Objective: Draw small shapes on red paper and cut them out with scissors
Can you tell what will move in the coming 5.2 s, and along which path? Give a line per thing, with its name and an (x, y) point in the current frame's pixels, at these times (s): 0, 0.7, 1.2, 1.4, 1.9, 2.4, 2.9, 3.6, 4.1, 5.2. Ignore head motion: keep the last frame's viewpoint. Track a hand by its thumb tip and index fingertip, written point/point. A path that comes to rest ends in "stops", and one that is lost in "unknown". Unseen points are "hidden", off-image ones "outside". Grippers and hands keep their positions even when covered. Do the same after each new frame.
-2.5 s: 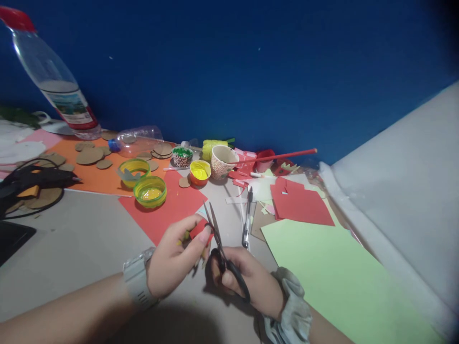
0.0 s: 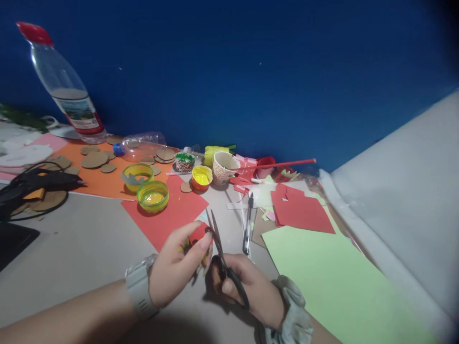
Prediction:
black-handled scissors: (222, 256) (220, 256) (221, 255) (220, 257) (221, 258) (221, 257) (221, 257) (220, 257) (220, 256) (228, 244)
left hand: (209, 233)/(203, 242) (208, 238)/(205, 236) (209, 234)/(204, 254) (209, 235)/(203, 254) (208, 236)/(204, 248) (211, 237)/(205, 249) (217, 242)/(206, 253) (214, 241)/(204, 253) (213, 240)/(203, 252) (210, 231)/(208, 245)
right hand: (224, 286)/(222, 290) (225, 288)/(223, 292) (223, 285)/(222, 291) (220, 286)/(220, 289) (224, 285)/(220, 292) (223, 286)/(221, 291) (223, 284)/(221, 292) (222, 281)/(221, 291) (223, 283)/(223, 289) (227, 266)/(223, 276)

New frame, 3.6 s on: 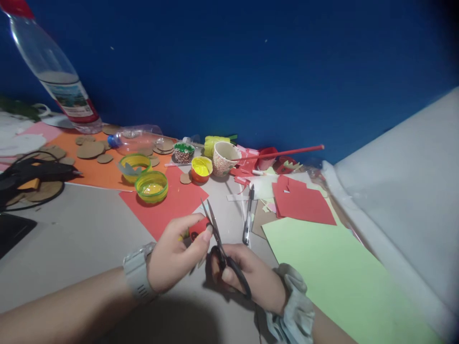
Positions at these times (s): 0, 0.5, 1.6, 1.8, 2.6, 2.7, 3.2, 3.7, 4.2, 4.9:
black-handled scissors: (220, 247) (220, 246) (228, 235) (245, 224) (250, 226) (251, 226) (229, 232) (222, 244) stops
small red paper piece with black drawn shapes: (200, 226) (200, 226) (204, 222) (209, 227) (222, 240) (220, 235) (202, 213) (209, 222) stops
left hand: (214, 232)/(204, 243) (213, 231)/(202, 242) (210, 221)/(207, 235) (214, 225)/(211, 242) (225, 228)/(217, 248) (229, 237)/(218, 256) (207, 211)/(209, 248) (213, 223)/(205, 259) (216, 226)/(208, 261) (217, 225)/(210, 261)
right hand: (222, 271)/(220, 280) (223, 272)/(223, 278) (227, 256)/(223, 265) (232, 231)/(227, 249) (226, 230)/(231, 244) (227, 230)/(232, 244) (231, 250)/(216, 262) (218, 264)/(217, 270) (224, 263)/(216, 272) (223, 263)/(215, 272)

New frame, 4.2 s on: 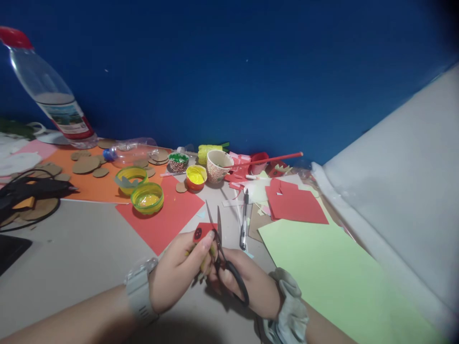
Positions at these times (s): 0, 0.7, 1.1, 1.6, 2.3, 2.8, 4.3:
right hand: (219, 268)/(214, 279) (219, 269)/(213, 279) (220, 268)/(202, 274) (216, 268)/(203, 273) (215, 268)/(206, 275) (217, 271)/(206, 275) (218, 275)/(217, 280)

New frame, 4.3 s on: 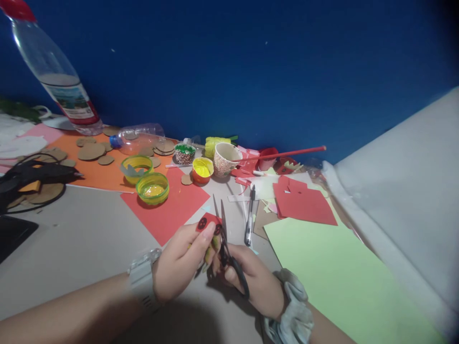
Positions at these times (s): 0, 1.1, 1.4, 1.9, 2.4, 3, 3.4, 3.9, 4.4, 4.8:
left hand: (215, 223)/(211, 261) (222, 231)/(211, 264) (216, 226)/(213, 262) stops
right hand: (225, 271)/(222, 276) (225, 267)/(218, 270) (224, 269)/(214, 271) (222, 270)/(219, 273) stops

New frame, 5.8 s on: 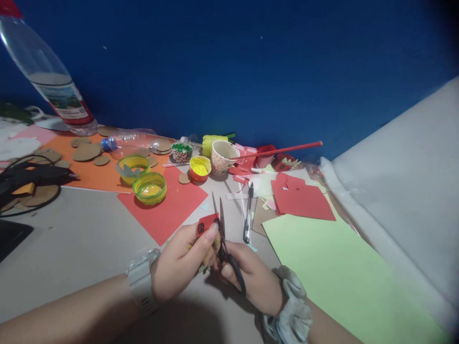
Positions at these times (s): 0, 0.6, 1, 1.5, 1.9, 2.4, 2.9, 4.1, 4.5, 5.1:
black-handled scissors: (223, 243) (223, 243) (223, 243) (223, 242) (224, 242) (223, 242) (224, 242) (225, 242) (252, 221) (261, 229)
small red paper piece with black drawn shapes: (207, 223) (208, 223) (208, 223) (208, 223) (208, 223) (207, 223) (208, 223) (208, 223) (216, 232) (223, 234)
left hand: (218, 225)/(211, 258) (218, 225)/(210, 259) (216, 225)/(208, 259) (217, 224)/(208, 258) (218, 225)/(209, 259) (217, 224)/(209, 260) (217, 226)/(209, 260) (217, 225)/(210, 261) (224, 234)/(214, 268) (228, 239)/(216, 271)
right hand: (218, 266)/(217, 270) (218, 264)/(216, 268) (217, 265)/(216, 268) (218, 264)/(216, 267) (217, 266)/(216, 269) (217, 265)/(216, 268) (219, 264)/(216, 268) (220, 261)/(219, 267) (239, 233)/(228, 243) (234, 237)/(239, 247)

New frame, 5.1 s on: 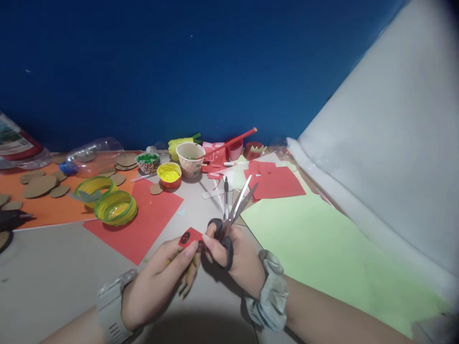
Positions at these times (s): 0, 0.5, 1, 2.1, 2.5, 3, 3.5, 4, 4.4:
black-handled scissors: (227, 225) (195, 244) (194, 248) stops
small red paper piece with black drawn shapes: (192, 239) (166, 224) (176, 227) stops
left hand: (197, 242)/(192, 277) (170, 226)/(178, 258) (179, 231)/(179, 265) (178, 233)/(178, 269) (170, 229)/(177, 265) (174, 229)/(175, 266) (172, 228)/(173, 266) (178, 232)/(176, 259) (179, 231)/(175, 260)
right hand: (199, 240)/(211, 247) (188, 265)/(189, 273) (187, 272)/(196, 278) (192, 271)/(192, 278) (191, 274)/(193, 281) (188, 280)/(193, 284) (186, 279)/(191, 284) (187, 273)/(195, 283) (188, 275)/(195, 281)

